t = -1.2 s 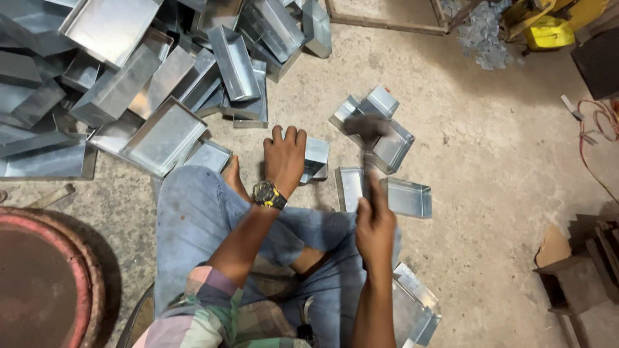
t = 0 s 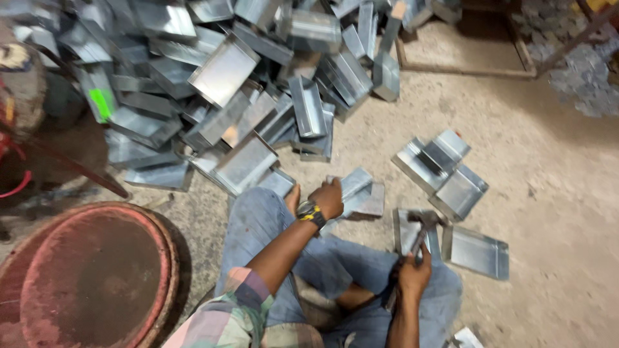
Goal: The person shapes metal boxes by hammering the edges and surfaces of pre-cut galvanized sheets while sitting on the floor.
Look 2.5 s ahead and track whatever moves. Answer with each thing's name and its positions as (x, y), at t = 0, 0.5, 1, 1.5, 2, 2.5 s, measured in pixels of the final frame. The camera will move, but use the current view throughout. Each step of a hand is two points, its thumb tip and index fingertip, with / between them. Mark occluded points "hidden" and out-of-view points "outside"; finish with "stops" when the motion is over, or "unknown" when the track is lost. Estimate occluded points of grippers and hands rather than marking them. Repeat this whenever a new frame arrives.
ball-peen hammer: (418, 244) (408, 241) (445, 246) (454, 255) (450, 243) (415, 216)
galvanized metal box: (348, 193) (241, 20) hidden hidden hidden hidden
galvanized metal box: (410, 234) (410, 234) (410, 234) (409, 228) (352, 186) (361, 185)
left hand: (339, 199)/(332, 179) (232, 52)/(244, 57) (393, 239)/(404, 238) (404, 233)/(400, 231) (362, 209)/(362, 195) (366, 184)/(356, 158)
right hand: (408, 253)/(420, 241) (400, 249)/(412, 238) (421, 259)/(442, 251) (431, 260)/(452, 260) (429, 262)/(449, 253) (402, 243)/(414, 230)

